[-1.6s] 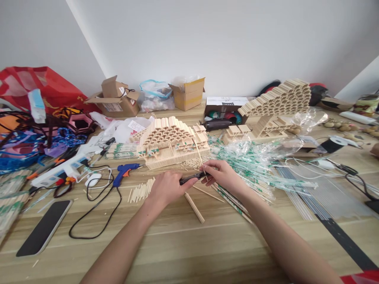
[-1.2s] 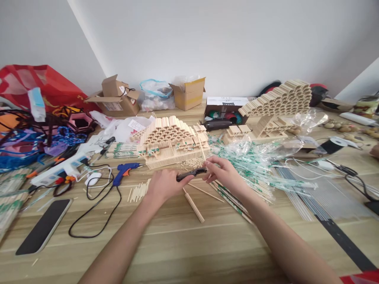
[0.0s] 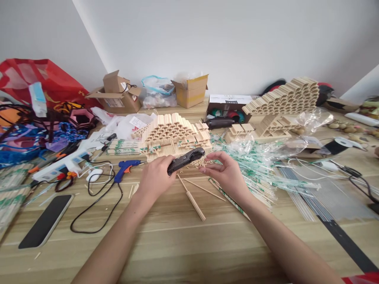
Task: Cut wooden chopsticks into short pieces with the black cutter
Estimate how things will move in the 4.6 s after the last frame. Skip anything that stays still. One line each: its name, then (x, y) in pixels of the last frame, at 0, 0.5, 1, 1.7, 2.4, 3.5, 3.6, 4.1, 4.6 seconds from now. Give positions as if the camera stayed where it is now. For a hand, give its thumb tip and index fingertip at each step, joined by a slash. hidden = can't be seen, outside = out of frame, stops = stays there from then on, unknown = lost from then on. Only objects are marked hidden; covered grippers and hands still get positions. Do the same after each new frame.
black cutter: (186, 159) (191, 163) (194, 166) (194, 166) (186, 159) (163, 146) stops
wooden chopstick: (192, 167) (202, 167) hidden hidden (190, 166) (164, 170) (166, 170) (173, 165) (174, 159)
wooden measuring stick with thick end: (192, 200) (192, 200) (192, 200) (192, 200) (192, 200) (192, 200) (189, 200) (181, 186) (182, 180)
left hand: (170, 168)/(173, 164) (173, 173)/(177, 165) (174, 174)/(180, 167) (176, 174)/(180, 168) (173, 168)/(174, 167) (162, 155)/(159, 161) (163, 155)/(160, 161) (169, 155)/(166, 162) (169, 154)/(167, 155)
right hand: (201, 169)/(208, 160) (203, 166)/(209, 162) (204, 168)/(214, 162) (204, 168)/(214, 162) (201, 168)/(205, 163) (191, 200)/(196, 200) (192, 199)/(194, 200) (181, 186)/(184, 185) (180, 181)/(183, 178)

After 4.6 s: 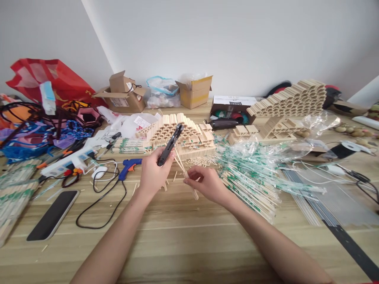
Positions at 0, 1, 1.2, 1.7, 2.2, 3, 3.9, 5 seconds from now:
black cutter: (170, 144) (177, 151) (185, 158) (189, 159) (188, 160) (183, 157) (190, 160) (195, 172)
wooden chopstick: (179, 158) (199, 145) (195, 144) (192, 144) (191, 145) (190, 149) (195, 148) (203, 158)
wooden measuring stick with thick end: (188, 178) (203, 151) (199, 150) (198, 151) (197, 152) (198, 198) stops
left hand: (173, 153)/(172, 154) (169, 161)/(169, 155) (173, 166)/(175, 161) (178, 169)/(178, 168) (177, 169)/(177, 169) (183, 161)/(171, 169) (189, 163)/(178, 170) (199, 173)/(184, 181)
right hand: (184, 180)/(186, 178) (202, 157)/(200, 155) (200, 159)/(199, 157) (202, 159)/(200, 159) (201, 160)/(199, 160) (193, 173)/(192, 174) (201, 161)/(202, 165) (201, 161)/(203, 165)

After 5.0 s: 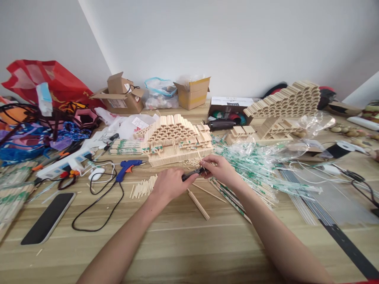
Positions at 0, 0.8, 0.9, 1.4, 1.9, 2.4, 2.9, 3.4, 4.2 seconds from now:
black cutter: (193, 173) (180, 152) (184, 155) (186, 159) (190, 163) (191, 163) (192, 162) (192, 163) (166, 146)
wooden chopstick: (200, 159) (188, 169) (188, 174) (191, 166) hidden hidden hidden hidden hidden
left hand: (197, 174)/(182, 182) (187, 163)/(182, 166) (187, 165)/(183, 171) (170, 167)/(175, 162) (172, 169)/(178, 162) (173, 169)/(178, 162) (174, 169)/(179, 163) (174, 170)/(178, 163) (167, 154)/(164, 161)
right hand: (199, 162)/(201, 166) (188, 173)/(188, 177) (187, 180)/(188, 177) (196, 166)/(206, 159) (198, 165)/(206, 158) (199, 164)/(207, 157) (198, 164)/(208, 156) (198, 164)/(208, 156) (185, 175)/(187, 173)

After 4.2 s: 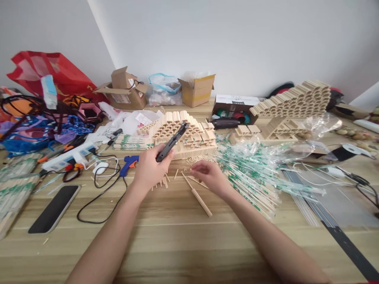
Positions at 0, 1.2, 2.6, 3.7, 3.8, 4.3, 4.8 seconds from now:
black cutter: (172, 142) (168, 138) (187, 155) (192, 156) stops
wooden chopstick: hidden (180, 159) (195, 157) (199, 153) stops
wooden measuring stick with thick end: (198, 196) (191, 168) (197, 157) (195, 147) stops
left hand: (173, 151)/(168, 158) (175, 150)/(174, 157) (191, 162)/(191, 157) (177, 167)/(183, 158) (178, 167)/(183, 158) (181, 167)/(185, 159) (179, 168)/(183, 164)
right hand: (189, 172)/(191, 170) (191, 176)/(194, 173) (196, 164)/(196, 162) (204, 158)/(200, 158) (204, 158)/(200, 159) (205, 161)/(203, 165) (206, 161)/(205, 166)

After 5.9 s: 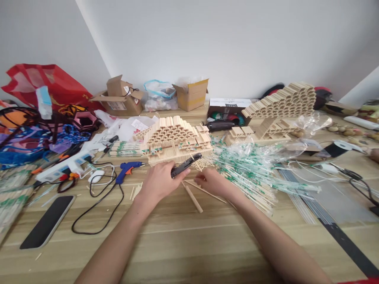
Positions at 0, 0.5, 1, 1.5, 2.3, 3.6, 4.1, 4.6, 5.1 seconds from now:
black cutter: (186, 165) (187, 170) (192, 175) (187, 166) (169, 151) (173, 154) (174, 153) (172, 153) (177, 156)
wooden chopstick: (194, 161) (197, 165) (200, 162) (203, 161) hidden hidden hidden hidden hidden
wooden chopstick: (206, 192) (206, 192) (206, 192) (206, 192) hidden (194, 172) (195, 166) (198, 161) (196, 166)
left hand: (187, 169)/(175, 174) (191, 170)/(179, 180) (198, 176)/(185, 185) (188, 168)/(174, 176) (169, 153)/(158, 169) (174, 157)/(163, 168) (174, 157)/(167, 164) (173, 155)/(167, 161) (178, 159)/(167, 166)
right hand: (197, 180)/(200, 186) (197, 163)/(195, 162) (198, 168)/(200, 170) (202, 158)/(204, 161) (183, 182)/(184, 180) (197, 170)/(196, 171) (199, 165)/(192, 167) (198, 164)/(204, 175) (196, 168)/(204, 177)

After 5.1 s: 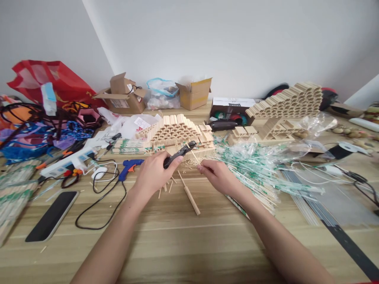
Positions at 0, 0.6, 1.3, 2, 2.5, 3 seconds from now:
black cutter: (180, 154) (188, 160) (191, 167) (186, 157) (173, 145) (143, 137)
wooden chopstick: (200, 164) (201, 164) (209, 186) (197, 180) (195, 157) (172, 160)
left hand: (181, 157)/(170, 164) (189, 163)/(177, 173) (192, 168)/(179, 179) (189, 165)/(183, 170) (182, 159)/(177, 162) (157, 143)/(155, 146)
right hand: (199, 167)/(207, 176) (199, 161)/(199, 164) (193, 166)/(198, 171) (200, 161)/(202, 160) (211, 152)/(215, 153) (192, 196)/(188, 187)

